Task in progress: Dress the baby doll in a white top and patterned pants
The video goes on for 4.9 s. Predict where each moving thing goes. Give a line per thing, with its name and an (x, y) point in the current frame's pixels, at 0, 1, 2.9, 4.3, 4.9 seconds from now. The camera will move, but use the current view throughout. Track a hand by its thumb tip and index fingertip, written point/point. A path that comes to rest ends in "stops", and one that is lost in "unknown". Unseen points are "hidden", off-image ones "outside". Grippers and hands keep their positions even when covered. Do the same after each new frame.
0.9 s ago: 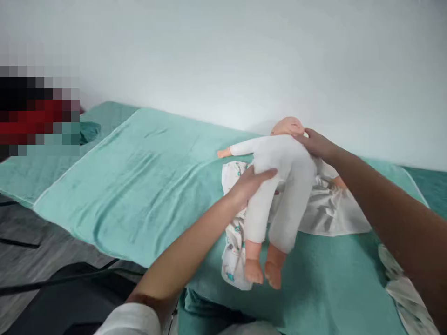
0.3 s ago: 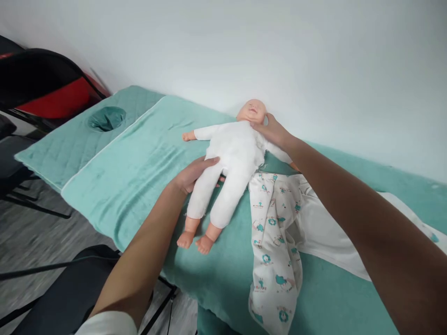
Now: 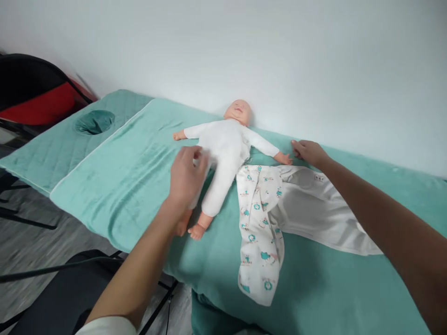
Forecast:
baby top with teal animal print: (283, 212) hidden outside hidden hidden
left hand: (211, 160)/(207, 155) outside outside (336, 285)/(346, 274) outside

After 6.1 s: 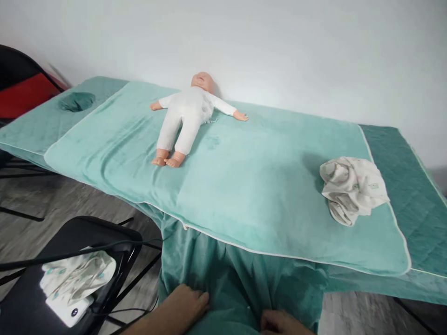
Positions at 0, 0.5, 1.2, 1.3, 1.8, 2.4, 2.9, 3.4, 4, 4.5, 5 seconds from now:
white baby top with faint print: (349, 187) (349, 187) (343, 177) (327, 173) (284, 169) (253, 175) (259, 175) (257, 177) (248, 175) (247, 178) (247, 183)
patterned baby pants: (365, 187) (365, 187) (352, 188) (338, 184) (305, 183) (353, 168) (307, 174) (381, 181) (358, 193) (350, 197) (359, 198)
left hand: (203, 306)/(201, 309) (254, 327)/(262, 332) (299, 192)/(301, 187) (302, 195)/(301, 178) (260, 171)/(263, 171) (218, 151)/(217, 156) (265, 179)/(264, 166) (231, 158)/(228, 159) (199, 149)/(198, 154) (235, 161)/(241, 155) (250, 173)/(255, 174)
right hand: outside (277, 311)/(273, 301) (335, 185)/(360, 178) (324, 183)/(344, 174) (306, 180)/(311, 175) (413, 166)/(425, 172) (290, 187)/(297, 167) (367, 192)/(382, 177) (347, 195)/(376, 180) (344, 201)/(348, 192) (347, 200)/(376, 184)

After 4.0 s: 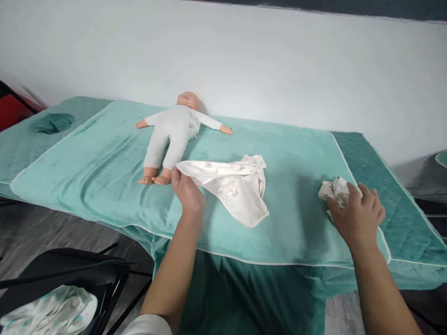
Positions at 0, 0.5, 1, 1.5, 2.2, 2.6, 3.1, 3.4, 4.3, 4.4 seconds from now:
white baby top with faint print: (237, 186) (237, 190) (238, 194) (271, 182) (269, 193) (274, 204) (275, 190) (283, 186) (253, 187) (254, 184)
patterned baby pants: (337, 195) (332, 198) (336, 198) (345, 210) stops
left hand: (188, 166)/(187, 170) (224, 174)/(229, 168) (240, 183)/(245, 184) (268, 168)/(268, 171) (250, 156)/(253, 155) (270, 175)/(276, 163) (240, 151)/(246, 148) (223, 156)/(221, 156) (239, 167)/(236, 159) (239, 164)/(236, 155)
right hand: (329, 197)/(350, 181) (327, 202)/(330, 193) (330, 201)/(351, 184) (287, 171)/(277, 167) (295, 171)/(290, 166) (290, 165)/(278, 166) (318, 172)/(305, 160) (366, 168)/(352, 152) (259, 168)/(269, 160) (260, 166)/(272, 156)

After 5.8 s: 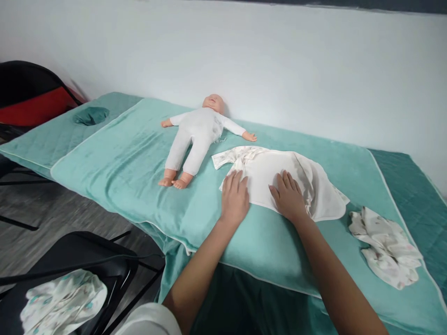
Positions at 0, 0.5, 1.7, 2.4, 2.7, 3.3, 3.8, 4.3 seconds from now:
white baby top with faint print: (272, 181) (277, 178) (281, 183) stops
left hand: (245, 190)/(249, 178) (239, 191)/(241, 189) (222, 161)/(216, 150) (238, 163)/(239, 155) (235, 159)/(232, 152) (259, 205)/(259, 190) (245, 197)/(254, 193) (256, 207)/(257, 195)
right hand: (272, 187)/(278, 175) (247, 156)/(253, 150) (270, 162)/(270, 155) (272, 165)/(266, 155) (272, 163)/(271, 156) stops

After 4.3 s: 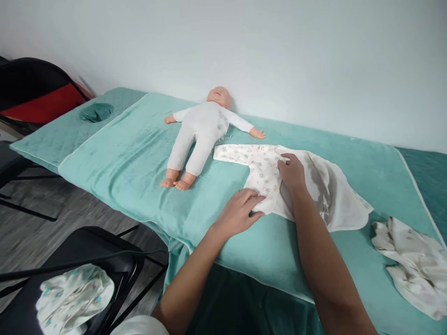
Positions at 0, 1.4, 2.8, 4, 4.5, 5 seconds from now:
left hand: (264, 213)/(265, 199) (247, 198)/(249, 197) (258, 204)/(253, 207) (255, 199)/(252, 204) stops
right hand: (280, 162)/(280, 157) (252, 169)/(249, 159) (269, 213)/(260, 196) (327, 179)/(327, 166) (321, 183)/(321, 182) (318, 182)/(313, 181)

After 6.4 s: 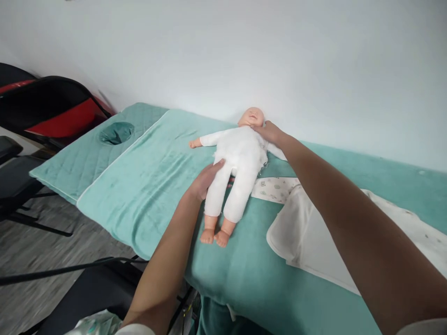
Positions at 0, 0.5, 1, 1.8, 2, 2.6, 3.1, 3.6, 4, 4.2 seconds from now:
baby doll: (240, 156) (324, 196) (371, 225) (374, 231) (384, 237) (373, 230) (379, 233) (368, 226) (353, 222) (353, 223)
white baby top with faint print: (332, 237) (332, 237) (332, 237) (331, 230) (329, 232) (337, 234) (335, 233) (342, 232) (375, 245) (381, 250)
left hand: (226, 160)/(232, 165) (335, 216)/(320, 204) (362, 236)/(357, 236) (306, 204)/(300, 198) (297, 196)/(297, 197) (299, 198)/(297, 201) (306, 200)/(307, 198) (310, 195)/(308, 201) (353, 186)/(351, 194) (373, 190)/(373, 197)

